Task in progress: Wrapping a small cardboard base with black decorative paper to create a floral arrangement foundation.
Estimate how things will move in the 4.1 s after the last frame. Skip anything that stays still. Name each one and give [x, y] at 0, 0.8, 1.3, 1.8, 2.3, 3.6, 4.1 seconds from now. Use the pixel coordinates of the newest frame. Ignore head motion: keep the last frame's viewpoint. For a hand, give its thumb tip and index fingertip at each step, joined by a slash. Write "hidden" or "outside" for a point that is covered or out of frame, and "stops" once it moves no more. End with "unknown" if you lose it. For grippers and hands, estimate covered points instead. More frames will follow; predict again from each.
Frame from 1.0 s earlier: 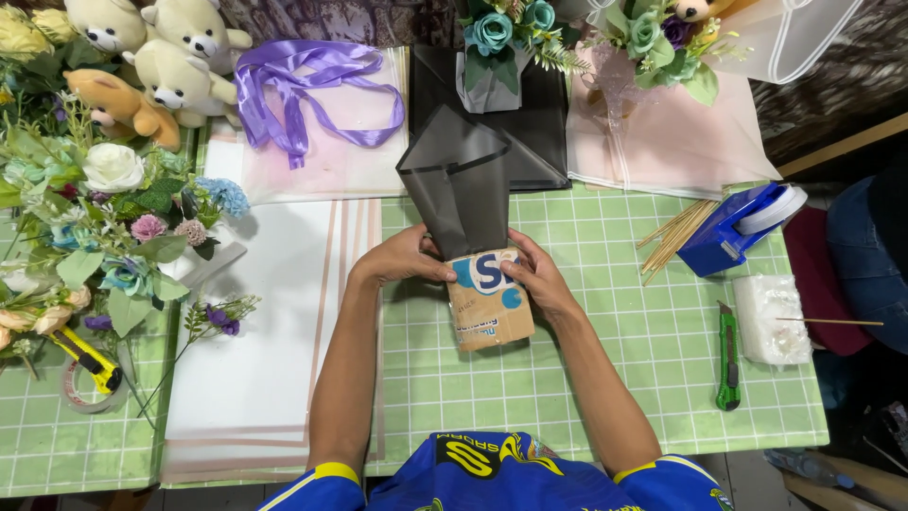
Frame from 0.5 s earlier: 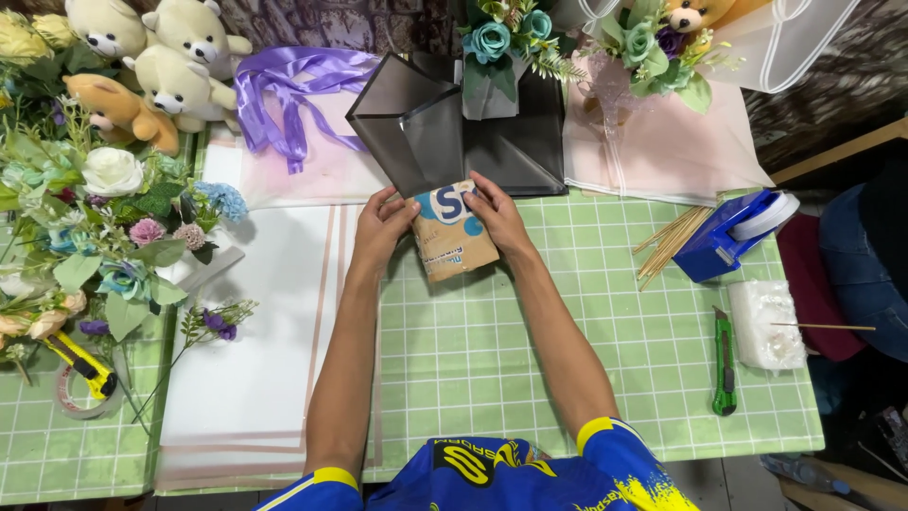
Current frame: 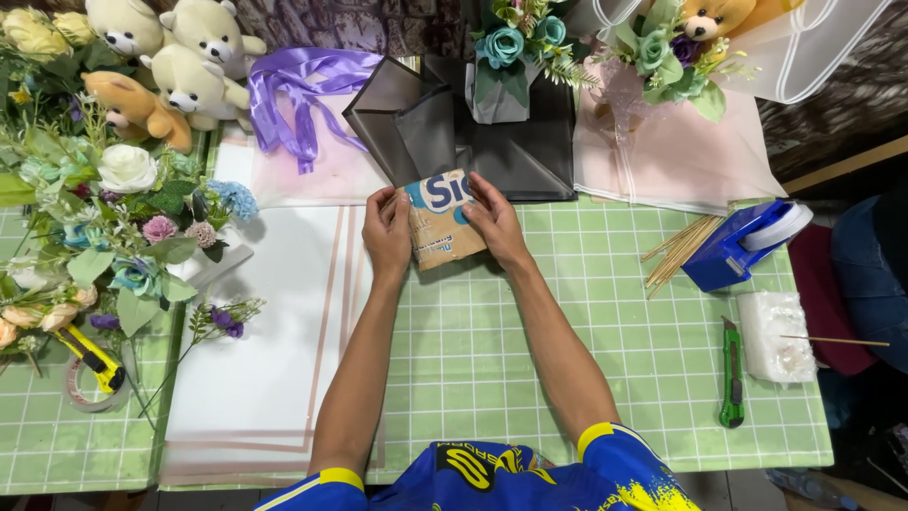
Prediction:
left hand: [405, 196]/[392, 191] [419, 211]/[399, 184] [420, 215]/[404, 183] [361, 204]/[368, 192] [377, 203]/[375, 228] [385, 206]/[375, 239] [387, 205]/[377, 239]
right hand: [462, 208]/[472, 173] [482, 211]/[469, 175] [473, 212]/[465, 173] [511, 182]/[505, 167] [498, 208]/[500, 226] [589, 198]/[596, 183] [611, 180]/[614, 179]

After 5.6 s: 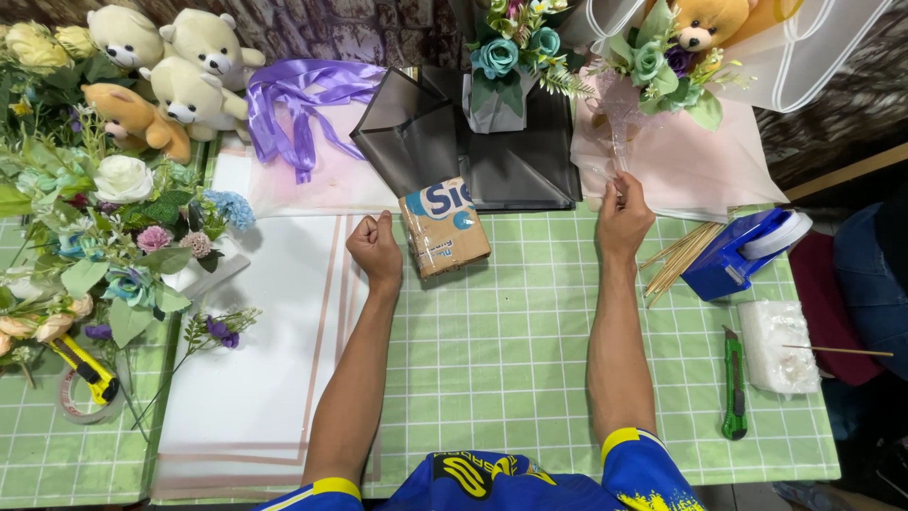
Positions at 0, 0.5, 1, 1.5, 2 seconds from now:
right hand: [612, 183]/[619, 172] [602, 187]/[599, 188] [600, 191]/[593, 187] [598, 191]/[593, 183] [588, 194]/[588, 183]

